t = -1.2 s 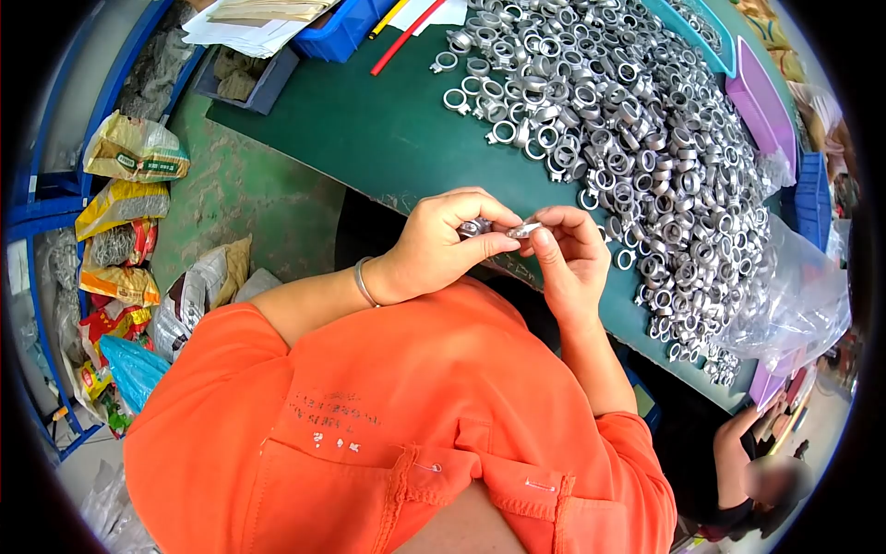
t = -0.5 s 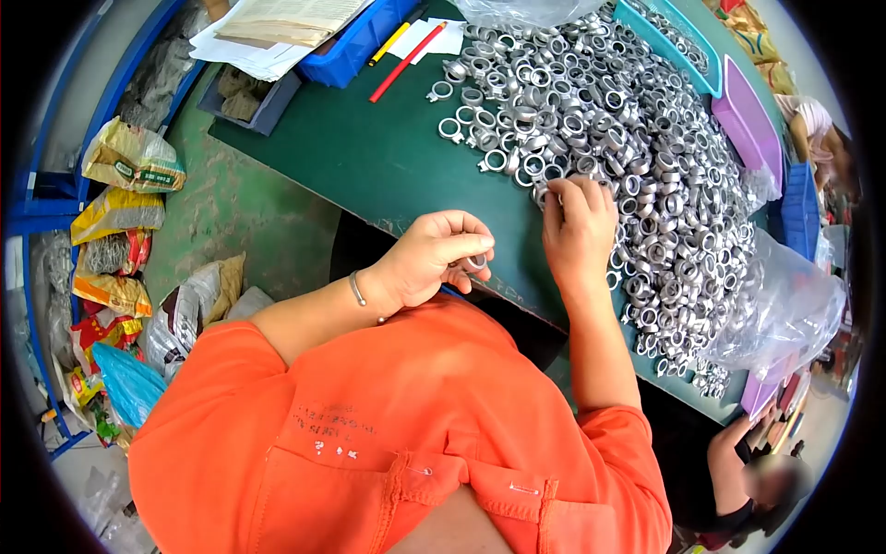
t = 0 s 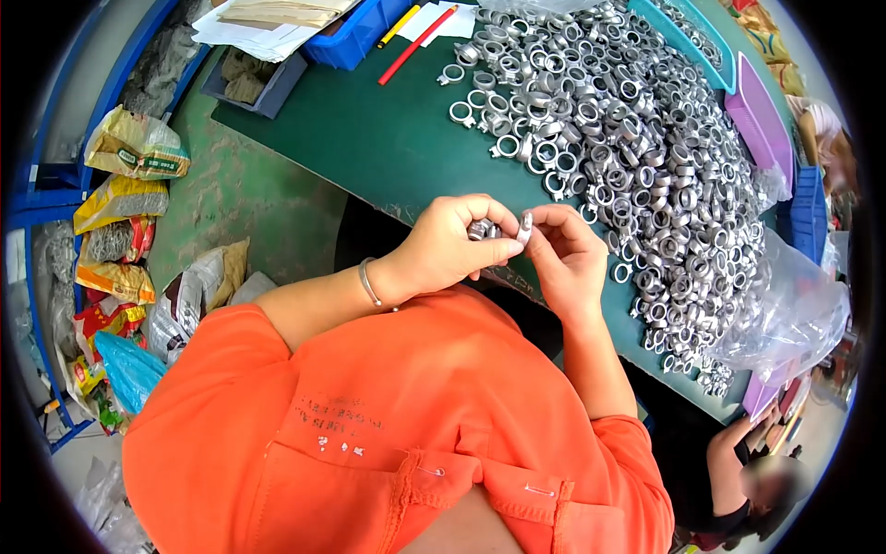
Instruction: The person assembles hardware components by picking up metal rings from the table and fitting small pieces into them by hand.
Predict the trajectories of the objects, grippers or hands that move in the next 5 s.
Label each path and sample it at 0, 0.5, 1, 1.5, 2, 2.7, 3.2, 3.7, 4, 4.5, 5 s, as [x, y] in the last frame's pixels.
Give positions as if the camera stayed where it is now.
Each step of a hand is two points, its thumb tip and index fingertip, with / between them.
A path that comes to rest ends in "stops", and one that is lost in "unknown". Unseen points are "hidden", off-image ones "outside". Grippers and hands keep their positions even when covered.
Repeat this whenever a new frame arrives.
bunch of silver metal rings: [483, 230] [480, 229] [477, 251] [475, 234] [474, 228] [477, 238] [480, 240] [453, 268] [412, 277] hidden hidden
silver metal ring: [555, 183] [555, 183] [543, 195] [524, 228] [525, 232] [528, 242] [526, 247] [472, 248] hidden hidden hidden
silver metal ring: [565, 162] [565, 162] [565, 162] [565, 162] [565, 162] [565, 162] [565, 162] [543, 202] [534, 226] [551, 239] [536, 246]
left hand: [514, 246]/[514, 239] [506, 242]/[515, 226] [494, 221]/[499, 225] [510, 243]/[516, 236] [511, 237]/[512, 234] [513, 249]/[515, 235] [512, 242]/[521, 230] [468, 249]/[490, 239] [428, 257]/[440, 268] [477, 256]/[481, 249] [524, 254]/[532, 249]
right hand: [527, 225]/[526, 218] [519, 241]/[529, 216] [548, 208]/[552, 202] [529, 245]/[548, 211] [517, 254]/[556, 225] [522, 252]/[540, 238] [521, 265]/[533, 252] [549, 230]/[538, 215] [565, 237]/[572, 227] [547, 243]/[551, 224] [531, 266]/[534, 253]

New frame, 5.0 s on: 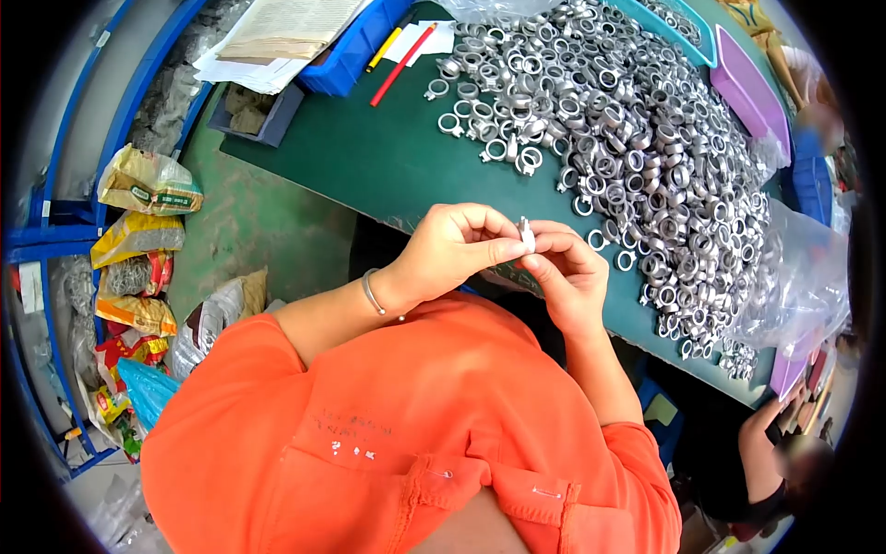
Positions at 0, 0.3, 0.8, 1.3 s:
left hand: [515, 246]/[523, 241] [512, 257]/[516, 249] [503, 238]/[510, 237] [491, 222]/[487, 230]
right hand: [525, 259]/[527, 245] [541, 242]/[540, 225] [533, 257]/[554, 225] [540, 185]/[537, 165]

